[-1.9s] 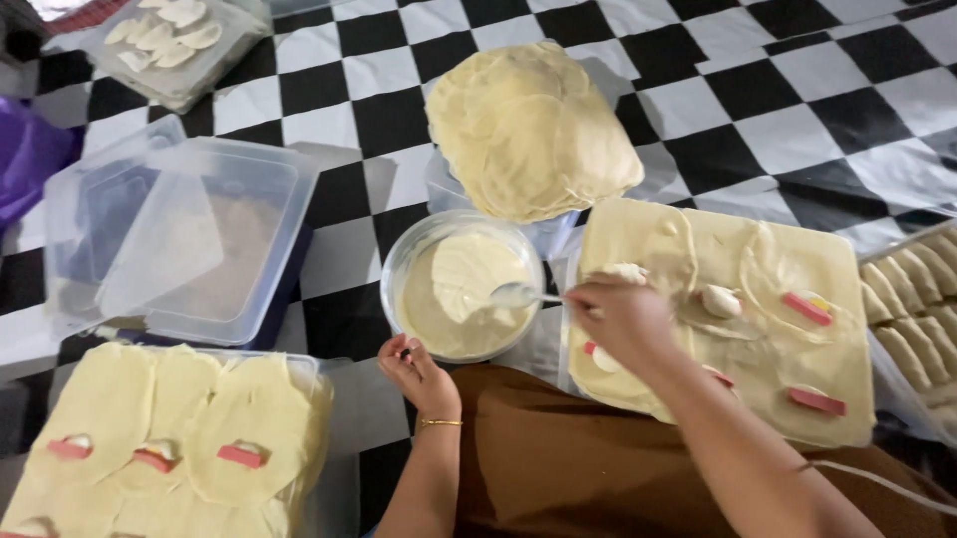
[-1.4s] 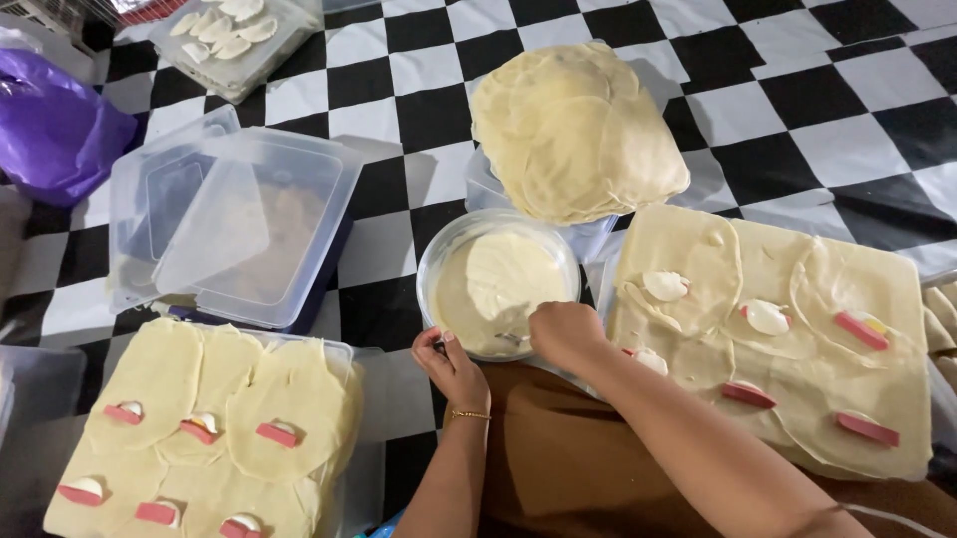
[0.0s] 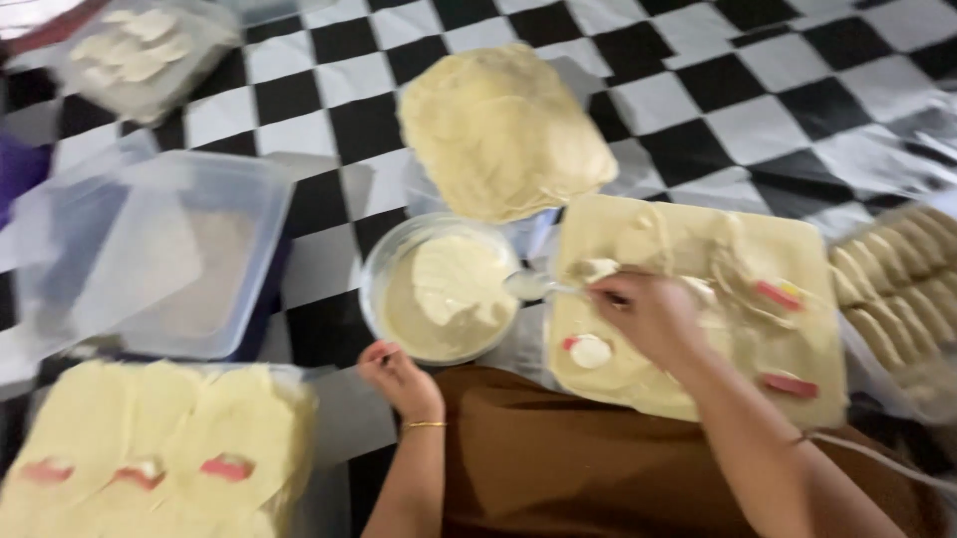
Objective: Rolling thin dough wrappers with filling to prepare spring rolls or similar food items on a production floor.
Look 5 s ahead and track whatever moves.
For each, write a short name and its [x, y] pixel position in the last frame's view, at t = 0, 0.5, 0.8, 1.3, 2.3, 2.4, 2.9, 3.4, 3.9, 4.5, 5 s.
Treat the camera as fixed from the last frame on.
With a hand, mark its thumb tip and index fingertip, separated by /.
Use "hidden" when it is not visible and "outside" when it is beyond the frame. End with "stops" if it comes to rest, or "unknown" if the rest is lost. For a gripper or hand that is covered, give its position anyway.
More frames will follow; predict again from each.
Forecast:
metal spoon: [538, 285] [476, 338] [465, 340] [720, 275] [456, 323] [455, 324] [447, 350] [660, 320] [856, 390] [847, 316] [827, 393]
left hand: [394, 348]/[387, 351] [395, 344]/[387, 344] [397, 344]/[387, 344] [388, 352]/[379, 352] [392, 352]/[384, 351] [392, 353]/[384, 351] [391, 350]/[384, 350] [378, 364]/[370, 361] stops
right hand: [597, 301]/[591, 291] [504, 326]/[510, 336] [499, 331]/[509, 341] [768, 304]/[759, 303] [497, 315]/[500, 315] [486, 319]/[487, 325] [483, 343]/[492, 351] [713, 348]/[708, 349] [910, 435]/[896, 433] [891, 369]/[881, 368] [894, 437]/[881, 436]

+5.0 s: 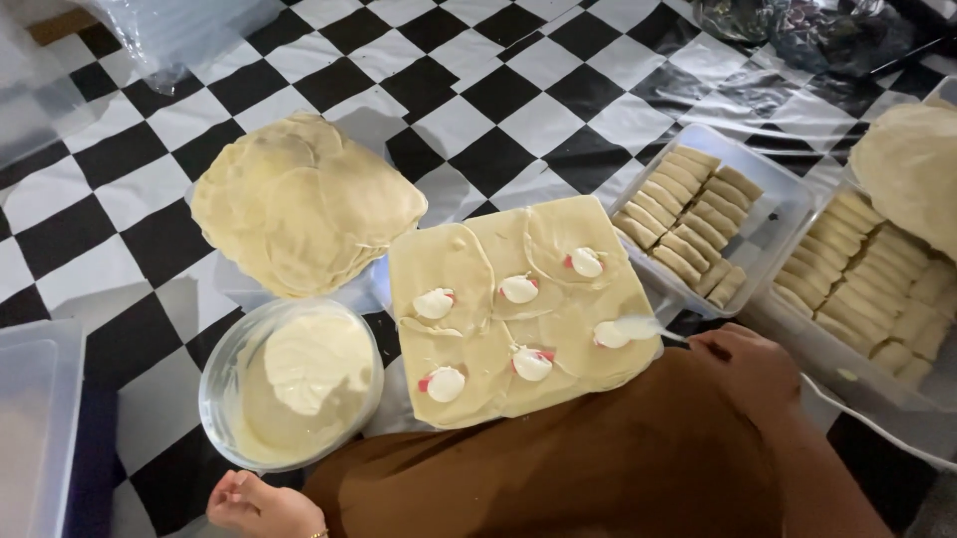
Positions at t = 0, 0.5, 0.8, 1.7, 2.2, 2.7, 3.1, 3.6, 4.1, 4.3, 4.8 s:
metal spoon: [646, 327] [656, 309] [634, 242] [549, 255] [459, 271] [347, 380] [345, 377] stops
thin dough wrapper with filling: [443, 285] [443, 285] [443, 285] [443, 285] [443, 285] [443, 285] [443, 285] [442, 281] [425, 275] [427, 277] [431, 285]
left hand: [240, 481]/[233, 483] [242, 481]/[236, 480] [239, 475]/[235, 478] [244, 476]/[242, 477] [246, 475]/[249, 476] [247, 476]/[250, 473] [352, 341]/[335, 330] [419, 323]/[413, 322] [393, 301]/[393, 303] [396, 301]/[395, 305] [418, 311]/[412, 315]
right hand: [699, 342]/[694, 345] [704, 330]/[705, 332] [672, 273]/[669, 269] [589, 279]/[588, 274] [499, 289]/[499, 286] [388, 376]/[384, 382] [472, 321]/[474, 316] [470, 314]/[468, 315] [448, 266]/[451, 270] [452, 273]/[449, 269] [460, 280]/[458, 279]

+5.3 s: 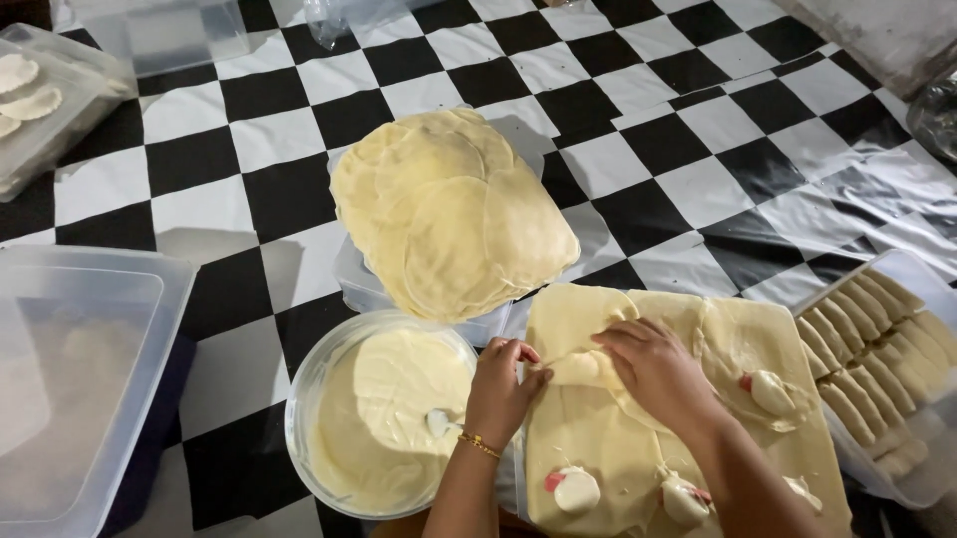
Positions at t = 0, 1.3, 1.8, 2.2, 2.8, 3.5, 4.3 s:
thin dough wrapper with filling: [576, 356] [606, 353] [588, 349] [585, 348] [584, 347] [584, 341] [583, 322]
left hand: [552, 372]/[536, 367] [597, 399]/[591, 367] [571, 370]/[564, 351] [577, 381]/[575, 355] [575, 375]/[573, 352] [577, 358]/[574, 344] [577, 345]/[564, 329]
right hand: [602, 361]/[591, 349] [647, 387]/[642, 377] [605, 373]/[598, 366] [603, 375]/[594, 349] [581, 384]/[588, 348] [586, 382]/[595, 343] [599, 347]/[592, 333]

